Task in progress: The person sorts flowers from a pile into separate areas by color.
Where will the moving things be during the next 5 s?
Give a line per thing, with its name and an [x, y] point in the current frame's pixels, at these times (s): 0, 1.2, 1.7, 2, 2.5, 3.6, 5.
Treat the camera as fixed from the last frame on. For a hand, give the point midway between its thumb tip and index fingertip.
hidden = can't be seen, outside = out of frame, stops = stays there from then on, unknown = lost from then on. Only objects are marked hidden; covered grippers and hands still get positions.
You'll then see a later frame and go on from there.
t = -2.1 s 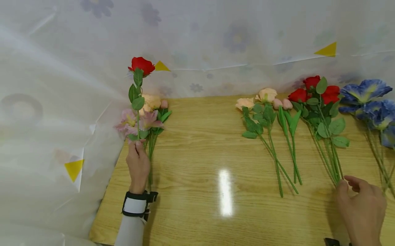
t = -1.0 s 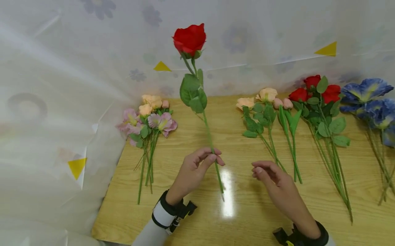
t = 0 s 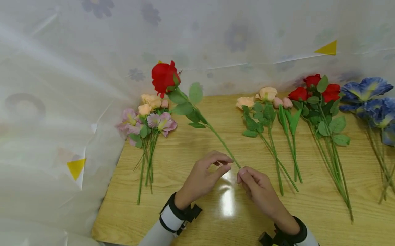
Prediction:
red rose: [199, 115] [338, 113] [340, 125] [341, 126] stops
pink iris: [161, 127] [161, 127] [161, 127] [164, 125] [167, 123] [164, 110] [218, 115]
left hand: [232, 164] [153, 150] [148, 151] [148, 154] [152, 153] [186, 144] [201, 152]
right hand: [243, 177] [344, 165] [352, 170] [350, 175] [350, 177] [289, 163] [227, 166]

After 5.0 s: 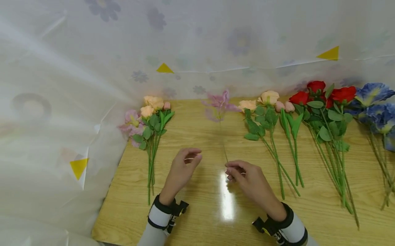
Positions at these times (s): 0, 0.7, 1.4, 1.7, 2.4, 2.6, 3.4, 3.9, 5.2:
pink iris: [220, 118] [229, 133] stops
peach rose: [154, 133] [154, 133] [152, 131] [154, 128] [156, 102] [175, 103] [225, 114] [234, 112] [269, 132]
left hand: [203, 154] [157, 161] [152, 160] [151, 155] [166, 145] [187, 147] [230, 163] [213, 155] [157, 152]
right hand: [228, 169] [242, 169] [241, 168] [241, 168] [234, 170] [228, 172] [226, 172] [245, 162] [287, 167]

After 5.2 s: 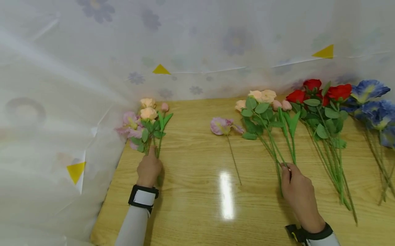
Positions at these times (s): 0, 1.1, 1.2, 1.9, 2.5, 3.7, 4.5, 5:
peach rose: [267, 131] [261, 137] stops
pink tulip: [162, 133] [161, 136] [159, 138] [167, 116] [250, 132] [302, 119] [296, 135] [294, 138]
peach rose: [151, 133] [151, 133] [151, 133] [151, 133] [151, 133] [151, 133] [152, 134] [151, 125]
left hand: [156, 154] [160, 163] [161, 163] [175, 148] [235, 172] [162, 160] [155, 161] [154, 154]
right hand: [285, 166] [277, 169] [276, 169] [260, 173] [237, 172] [303, 151] [307, 159] [304, 159]

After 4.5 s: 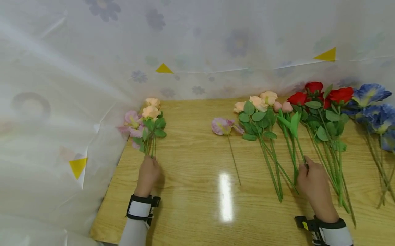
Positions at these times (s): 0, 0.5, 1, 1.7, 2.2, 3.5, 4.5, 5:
peach rose: [153, 133] [153, 123] [150, 110] [238, 113] [251, 121] [268, 119] [274, 129] [269, 131]
peach rose: [148, 143] [148, 143] [148, 143] [148, 143] [148, 143] [148, 143] [147, 143] [145, 135]
left hand: [156, 159] [155, 152] [159, 148] [227, 162] [252, 174] [166, 155] [149, 166] [148, 158]
right hand: [307, 161] [304, 161] [297, 158] [260, 164] [250, 170] [283, 166] [295, 170] [291, 171]

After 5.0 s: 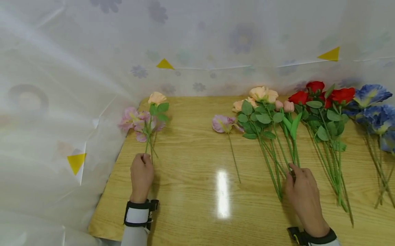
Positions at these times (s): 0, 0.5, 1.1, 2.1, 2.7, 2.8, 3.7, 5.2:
peach rose: [149, 133] [149, 119] [193, 124] [246, 120] [277, 114] [277, 118] [271, 130] [266, 131]
pink iris: [148, 131] [148, 131] [148, 131] [148, 131] [148, 131] [148, 131] [148, 131] [140, 118]
left hand: [149, 155] [156, 147] [211, 151] [205, 151] [174, 150] [173, 152] [157, 161] [148, 141]
right hand: [291, 170] [285, 169] [243, 175] [264, 165] [293, 159] [293, 160] [296, 167] [287, 169]

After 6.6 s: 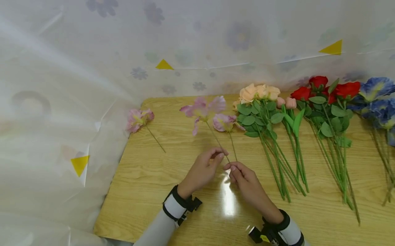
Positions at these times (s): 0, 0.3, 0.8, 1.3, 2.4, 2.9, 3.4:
pink iris: [207, 123] [222, 124] [232, 120] [225, 128] [221, 132] stops
pink iris: [144, 124] [144, 124] [144, 124] [153, 119] [173, 109] [225, 121] [245, 118]
left hand: [225, 153] [184, 139] [158, 142] [159, 151] [199, 149] [231, 165] [235, 165]
right hand: [229, 168] [237, 165] [245, 159] [247, 161] [229, 168] [231, 157] [244, 148]

